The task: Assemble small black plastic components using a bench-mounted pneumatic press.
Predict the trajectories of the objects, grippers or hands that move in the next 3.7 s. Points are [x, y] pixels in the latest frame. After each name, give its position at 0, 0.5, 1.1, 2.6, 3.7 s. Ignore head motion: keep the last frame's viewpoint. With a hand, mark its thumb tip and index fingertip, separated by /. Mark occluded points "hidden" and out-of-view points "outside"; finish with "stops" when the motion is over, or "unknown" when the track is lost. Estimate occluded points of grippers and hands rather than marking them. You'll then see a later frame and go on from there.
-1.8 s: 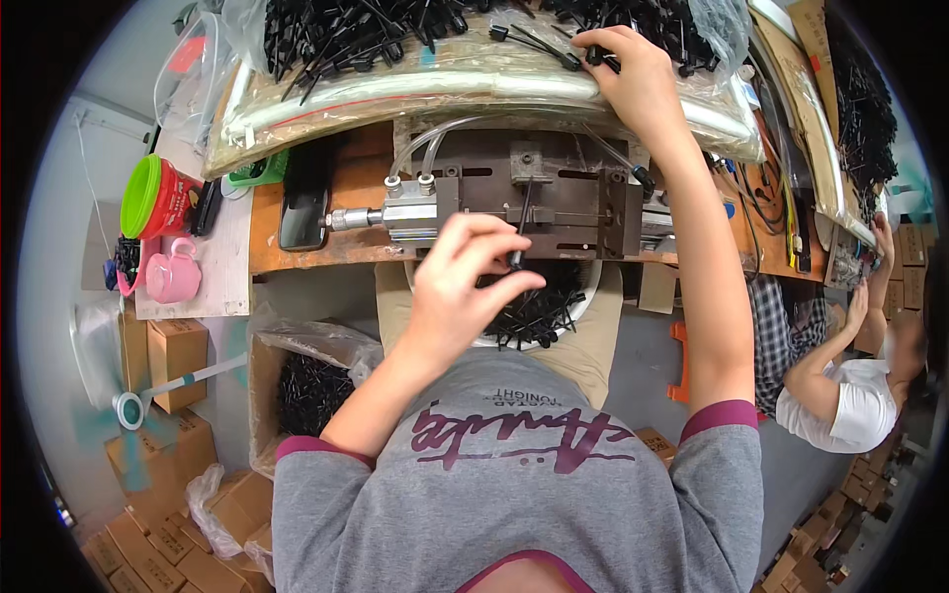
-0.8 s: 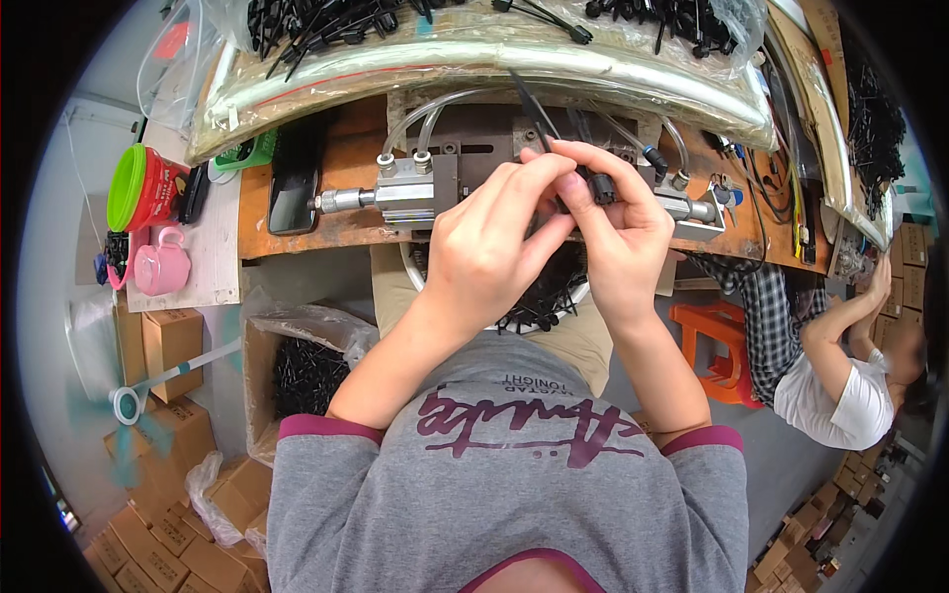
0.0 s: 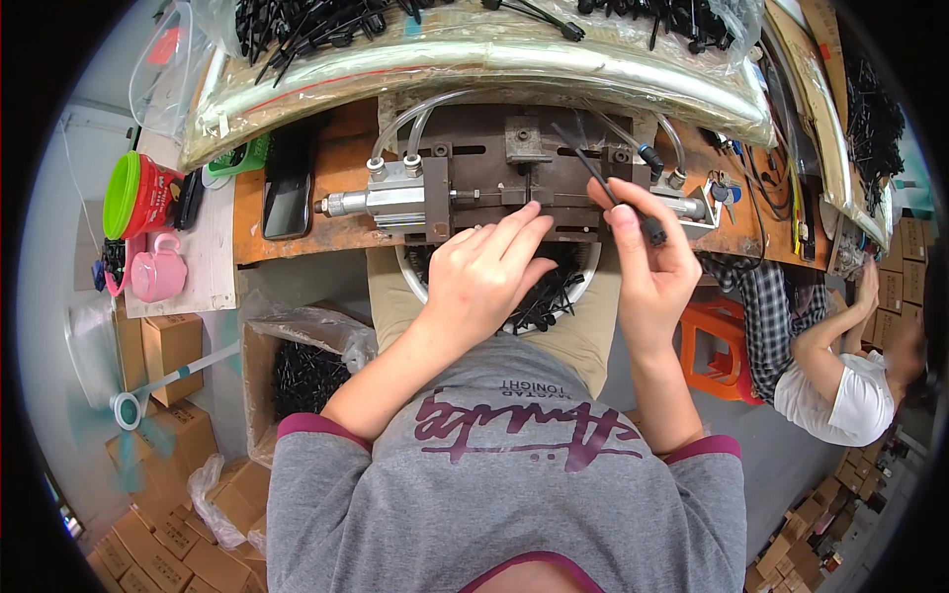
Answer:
black plastic stem with cap: [609, 187] [634, 222] [598, 214] hidden hidden
black plastic stem with cap: hidden hidden hidden [507, 169] [475, 234]
left hand: [540, 263]/[538, 230] [517, 267]/[526, 248] [532, 220]/[535, 187] [506, 224]/[505, 196] [480, 276]/[482, 261]
right hand: [613, 211]/[609, 186] [595, 227]/[606, 189] [581, 264]/[595, 241] [497, 15]/outside [588, 159]/[593, 126]

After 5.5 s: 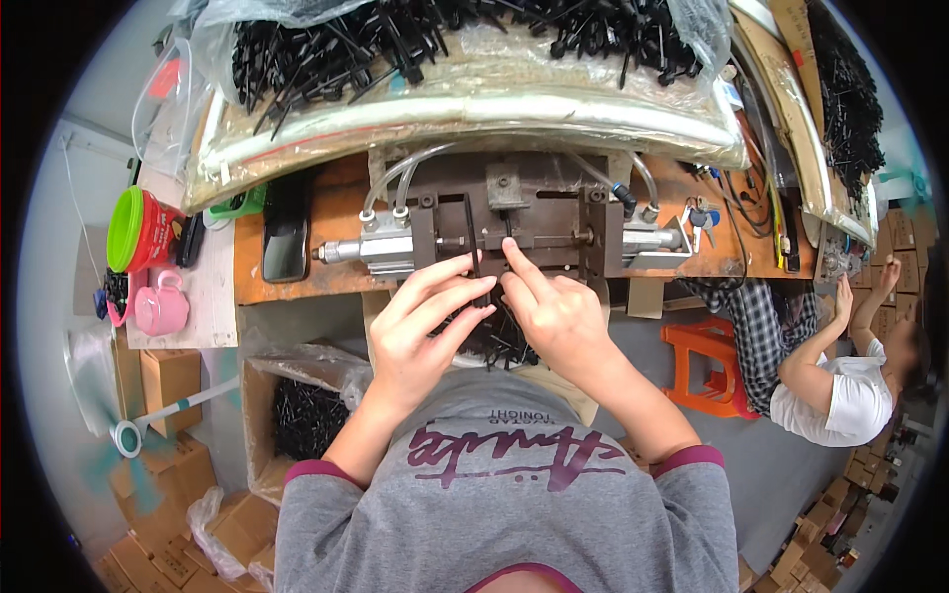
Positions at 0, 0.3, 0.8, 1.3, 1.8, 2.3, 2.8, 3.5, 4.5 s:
black plastic stem with cap: [473, 245] [498, 245] [506, 227] hidden hidden hidden hidden hidden hidden
black plastic stem with cap: hidden hidden [573, 23] [565, 75] [580, 104] [509, 231] [510, 241] hidden hidden
black plastic stem with cap: hidden hidden hidden hidden [520, 56] [467, 65] [482, 207] [510, 222] hidden
black plastic stem with cap: hidden hidden hidden hidden hidden [571, 83] [571, 83] [587, 77] [525, 267]
left hand: [480, 313]/[484, 280] [496, 310]/[504, 278] [506, 298]/[509, 279] [528, 271]/[522, 244] [517, 75]/[518, 49] [486, 72]/[475, 56] [478, 254]/[482, 210] [511, 297]/[510, 279] [593, 81]/[597, 74]
right hand: [519, 305]/[518, 282] [628, 81]/[625, 55] [580, 34]/[571, 7] [560, 84]/[553, 65] [583, 140]/[584, 104] [523, 308]/[518, 288] [526, 271]/[533, 248] [594, 84]/[585, 64] [520, 314]/[528, 297]

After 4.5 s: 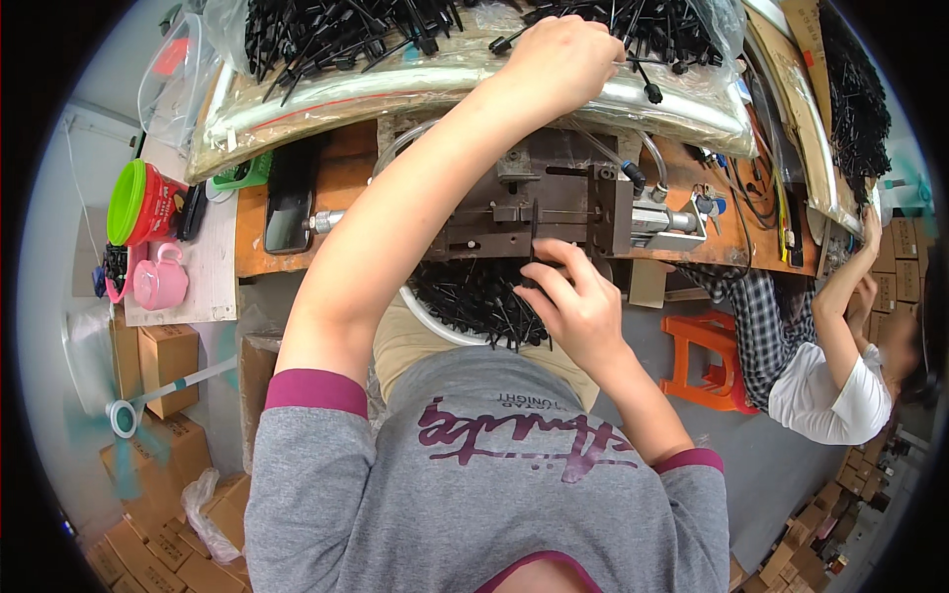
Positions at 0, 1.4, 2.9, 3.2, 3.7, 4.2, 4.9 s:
black plastic stem with cap: [644, 77] [611, 163] hidden hidden hidden hidden hidden
left hand: [606, 63]/[610, 57] [512, 276]/[518, 253] [527, 308]/[535, 275] [568, 374]/[571, 354] [140, 138]/[131, 134] [252, 167]/[238, 166] [262, 137]/[245, 124]
right hand: [526, 289]/[535, 272] [582, 203]/[602, 178] [547, 182]/[531, 189] [682, 18]/[675, 30] [682, 139]/[664, 122] [576, 231]/[577, 212] [547, 258]/[546, 239]

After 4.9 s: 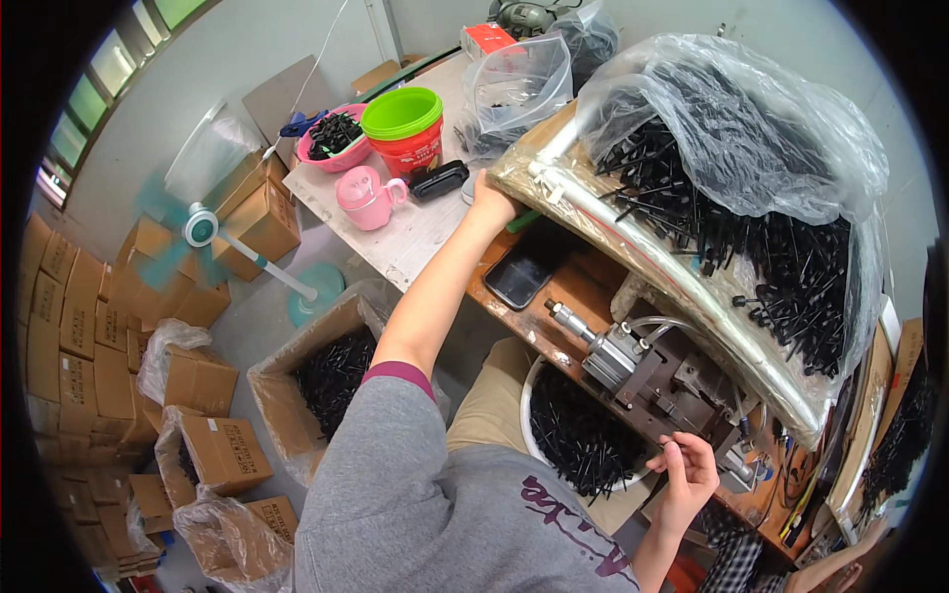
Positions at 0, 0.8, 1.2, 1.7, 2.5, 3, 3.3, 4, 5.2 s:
black plastic stem with cap: hidden hidden [522, 230] [670, 451] [667, 464] [663, 467] [664, 467] [668, 400] hidden
left hand: [531, 189]/[525, 165] [507, 210]/[510, 195] [525, 260]/[528, 231] [609, 477]/[640, 468] [611, 486]/[638, 478] [617, 485]/[640, 476] [616, 485]/[641, 475] [632, 445]/[648, 433] [739, 308]/[743, 293]
right hand: [670, 446]/[677, 434] [675, 449]/[680, 441] [671, 443]/[671, 436] [703, 430]/[684, 431] [696, 448]/[683, 443] [692, 450]/[680, 446] [692, 449]/[684, 442] [665, 458]/[670, 448] [682, 445]/[698, 433]

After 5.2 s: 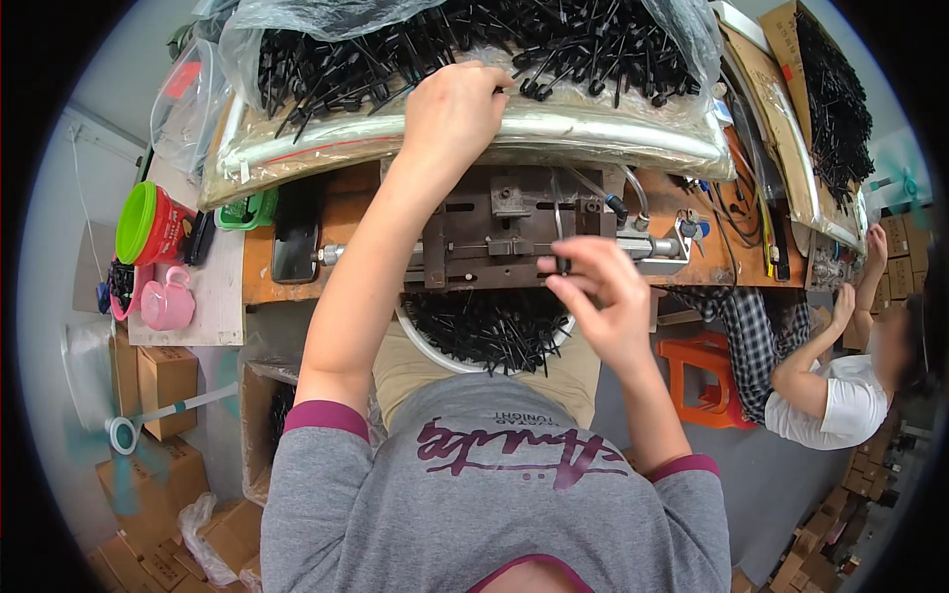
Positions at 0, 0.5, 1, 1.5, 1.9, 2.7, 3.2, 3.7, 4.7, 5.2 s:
black plastic stem with cap: [559, 234] [510, 235] hidden hidden hidden hidden hidden hidden hidden hidden
black plastic stem with cap: [501, 89] [485, 160] [508, 260] [515, 233] hidden hidden hidden hidden hidden hidden
black plastic stem with cap: hidden hidden hidden [572, 125] [552, 249] [511, 258] hidden hidden hidden hidden
black plastic stem with cap: hidden hidden hidden hidden hidden [496, 108] [490, 253] [511, 233] hidden hidden
black plastic stem with cap: hidden hidden hidden hidden hidden hidden hidden [553, 81] [562, 95] [527, 186]
left hand: [508, 97]/[502, 80] [483, 220]/[486, 184] [499, 321]/[503, 292] [512, 302]/[515, 284] [521, 242]/[515, 215] [492, 122]/[503, 100] [497, 310]/[499, 280] [510, 304]/[514, 285] [550, 112]/[552, 94] [532, 240]/[527, 204]
right hand: [550, 278]/[558, 253] [519, 308]/[516, 288] [540, 153]/[553, 128] [560, 136]/[561, 114] [550, 297]/[555, 276] [559, 221]/[569, 196] [602, 67]/[595, 51] [561, 83]/[561, 65] [582, 63]/[595, 66] [591, 101]/[597, 90]

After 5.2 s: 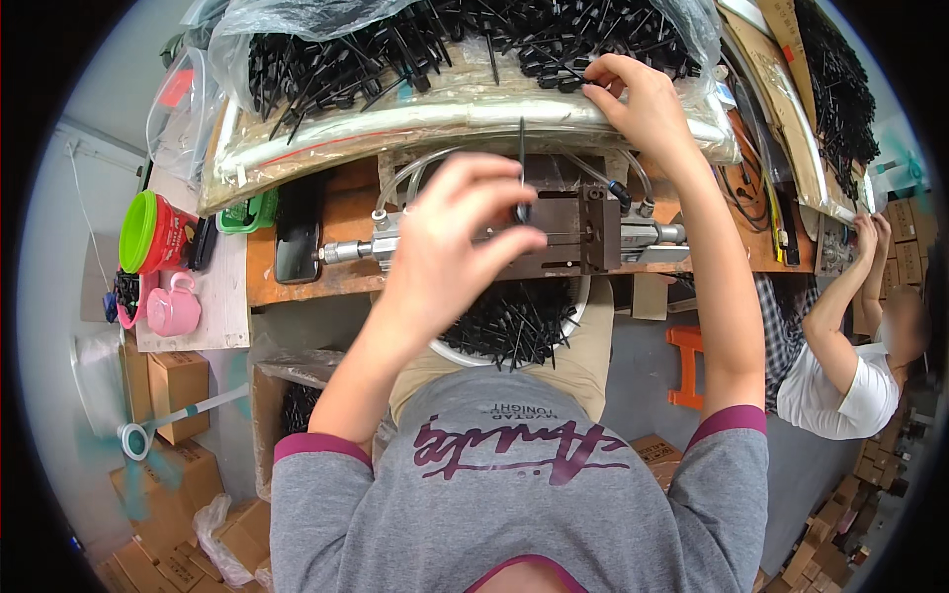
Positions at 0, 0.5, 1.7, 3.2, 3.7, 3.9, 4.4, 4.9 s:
black plastic stem with cap: [522, 175] [512, 224] hidden hidden hidden hidden hidden hidden
black plastic stem with cap: [584, 79] [553, 137] [515, 235] hidden hidden hidden hidden hidden
black plastic stem with cap: hidden hidden [572, 91] hidden [506, 240] [512, 235] hidden hidden
black plastic stem with cap: hidden hidden hidden [614, 146] [616, 176] [595, 198] [545, 245] [512, 232]
black plastic stem with cap: hidden hidden hidden [647, 149] [653, 192] [644, 230] [559, 284] [627, 264]
left hand: [530, 230]/[522, 193] [513, 297]/[515, 276] [550, 86]/[541, 73] [523, 290]/[518, 242] [506, 307]/[509, 283] [511, 300]/[514, 280] [543, 295]/[533, 248] [516, 300]/[515, 281]
right hand: [585, 86]/[590, 73] [560, 183]/[561, 151] [520, 274]/[526, 253] [626, 138]/[616, 134] [610, 180]/[611, 162] [609, 211]/[606, 189] [555, 276]/[549, 234] [597, 226]/[601, 212]

